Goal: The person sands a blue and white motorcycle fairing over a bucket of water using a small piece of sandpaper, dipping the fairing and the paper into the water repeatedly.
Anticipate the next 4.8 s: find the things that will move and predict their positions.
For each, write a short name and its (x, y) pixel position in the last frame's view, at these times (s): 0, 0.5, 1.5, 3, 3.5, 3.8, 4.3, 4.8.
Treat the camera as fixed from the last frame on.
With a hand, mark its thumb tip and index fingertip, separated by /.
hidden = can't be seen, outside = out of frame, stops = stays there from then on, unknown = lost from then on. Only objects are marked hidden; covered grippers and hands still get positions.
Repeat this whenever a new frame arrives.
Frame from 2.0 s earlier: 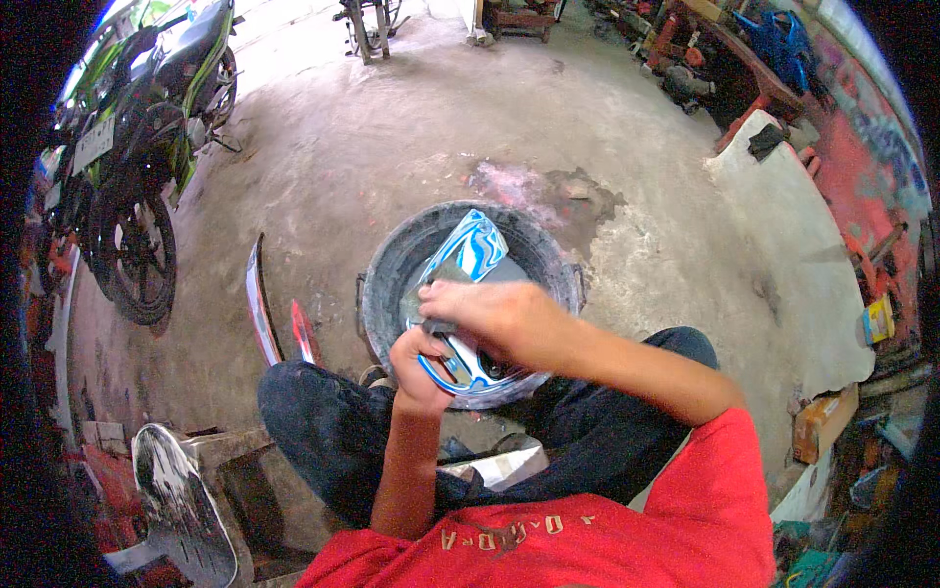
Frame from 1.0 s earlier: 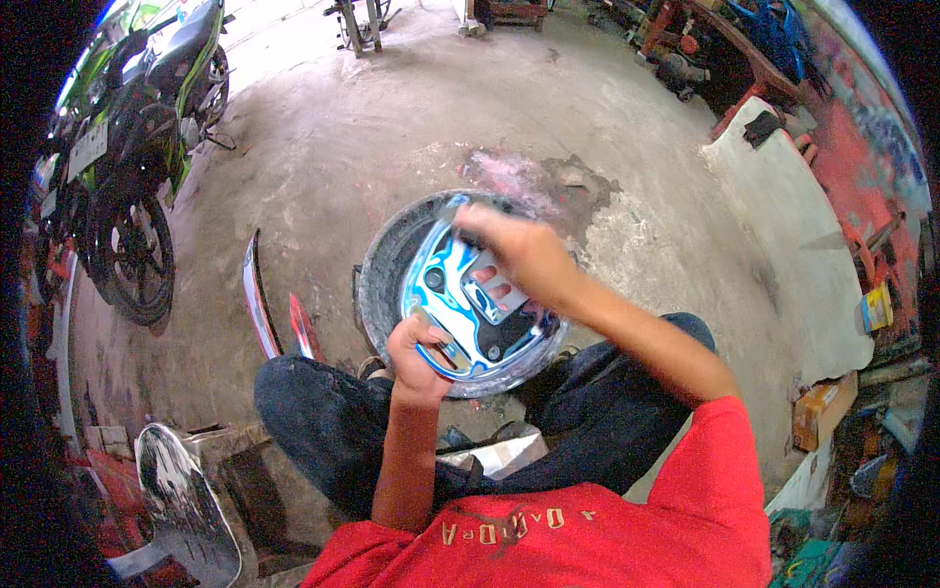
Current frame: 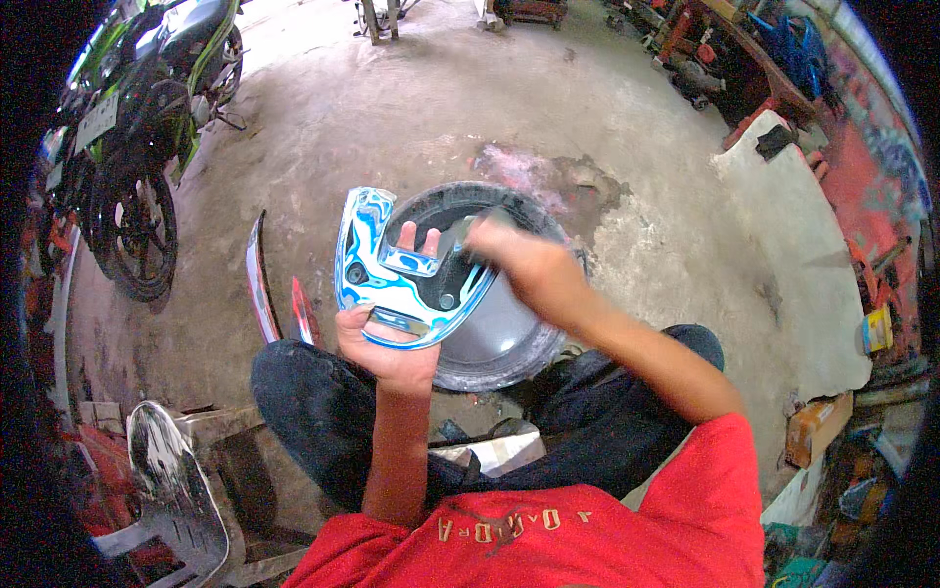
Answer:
blue and white motorcycle fairing: (405, 285) (402, 281) (471, 310) (461, 293) (464, 277) (469, 276) (481, 306) (477, 309)
small dark piece of sandpaper: (482, 229) (440, 299) (444, 256) (451, 239) (435, 265) (445, 255) (467, 215) (489, 201)
left hand: (359, 302)/(367, 220) (355, 304)/(354, 230) (394, 271)/(453, 245) (392, 272)/(467, 245) (385, 271)/(458, 244) (386, 274)/(456, 247) (396, 274)/(484, 259) (397, 273)/(492, 259)
right hand: (498, 267)/(474, 241) (475, 328)/(443, 308) (476, 299)/(441, 263) (483, 287)/(460, 256) (476, 308)/(443, 280) (476, 306)/(444, 281) (493, 257)/(473, 236) (501, 256)/(476, 214)

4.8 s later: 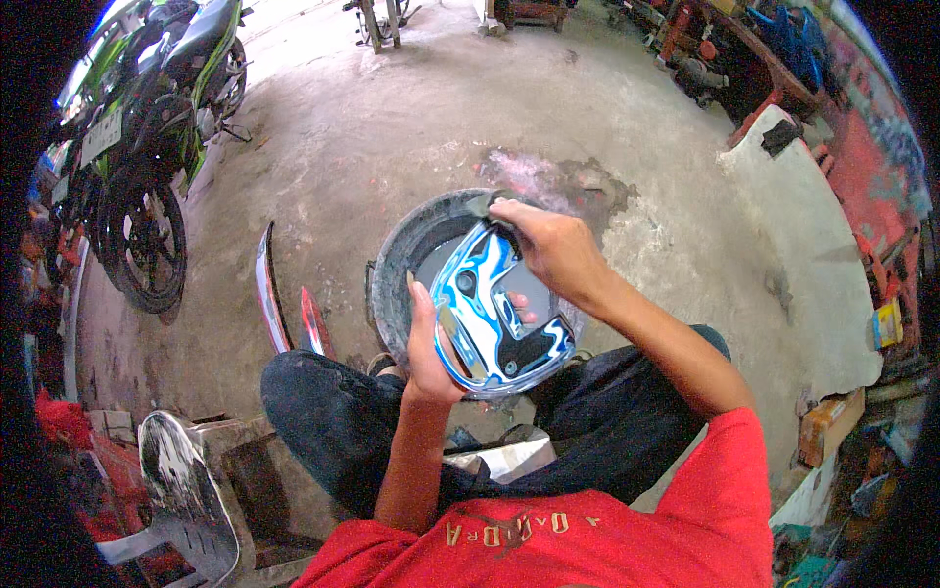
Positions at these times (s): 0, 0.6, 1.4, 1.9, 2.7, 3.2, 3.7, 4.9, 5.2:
blue and white motorcycle fairing: (489, 316) (494, 316) (491, 333) (490, 333) (490, 338) (482, 332) (475, 329) (490, 326) (493, 327)
small dark piece of sandpaper: (499, 209) (487, 212) (496, 228) (504, 251) (486, 269) (468, 298) (459, 317) (491, 236) (486, 246)
left hand: (410, 282)/(504, 267) (422, 280)/(503, 269) (430, 291)/(505, 283) (440, 298)/(499, 295) (436, 296)/(491, 294) (437, 293)/(488, 288) (433, 296)/(481, 292) (424, 287)/(498, 281) (421, 285)/(487, 274)
right hand: (512, 263)/(487, 222) (523, 262)/(492, 225) (521, 267)/(503, 240) (518, 291)/(499, 263) (505, 304)/(486, 282) (494, 326)/(474, 304) (483, 333)/(465, 319) (504, 272)/(485, 248) (497, 280)/(481, 264)

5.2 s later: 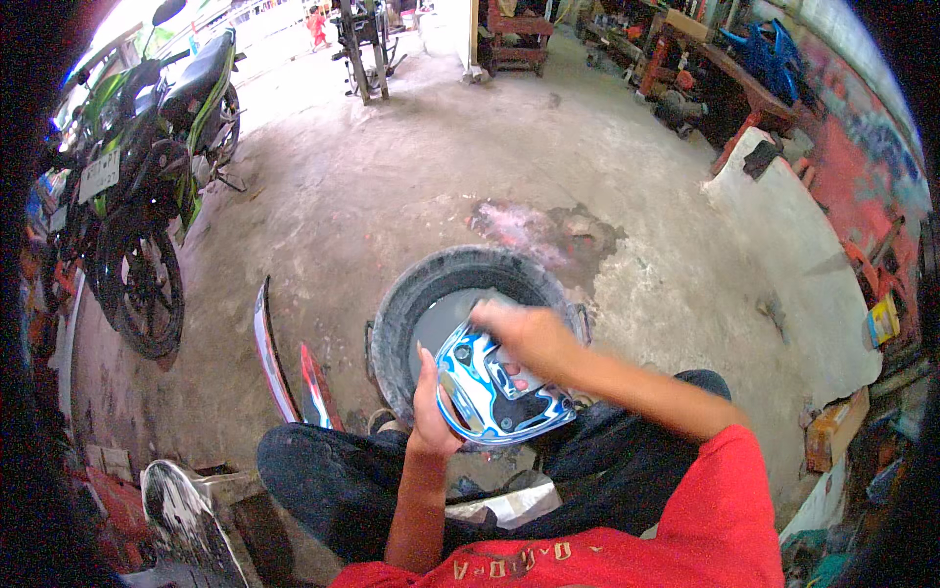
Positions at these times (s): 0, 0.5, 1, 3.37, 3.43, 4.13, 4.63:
blue and white motorcycle fairing: (492, 385) (494, 388) (484, 384) (489, 384) (489, 385) (477, 364) (479, 382)
small dark piece of sandpaper: (482, 307) (489, 301) (467, 337) (489, 292) (488, 304) (457, 357) (486, 311)
right hand: (494, 340)/(478, 325) (496, 330)/(471, 302) (491, 360)/(465, 335) (508, 345)/(479, 321) (499, 352)/(475, 332) (486, 374)/(459, 354) (499, 353)/(475, 334)

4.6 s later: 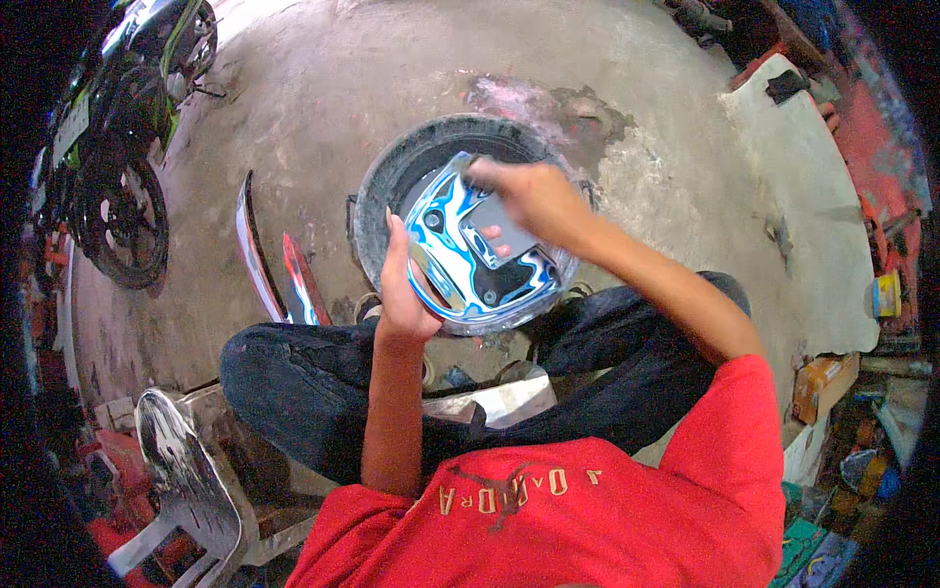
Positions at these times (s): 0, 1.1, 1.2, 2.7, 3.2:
blue and white motorcycle fairing: (467, 253) (444, 284) (444, 283) (460, 309) (460, 347)
small dark piece of sandpaper: (477, 172) (531, 243) (532, 242) (534, 260) (524, 318)
left hand: (391, 215)/(465, 196) (413, 264)/(407, 267) (412, 265)/(401, 269) (441, 312)/(421, 291) (439, 373)/(418, 340)
right hand: (491, 222)/(464, 199) (530, 239)/(532, 218) (529, 240)/(531, 219) (538, 260)/(529, 243) (535, 312)/(525, 299)

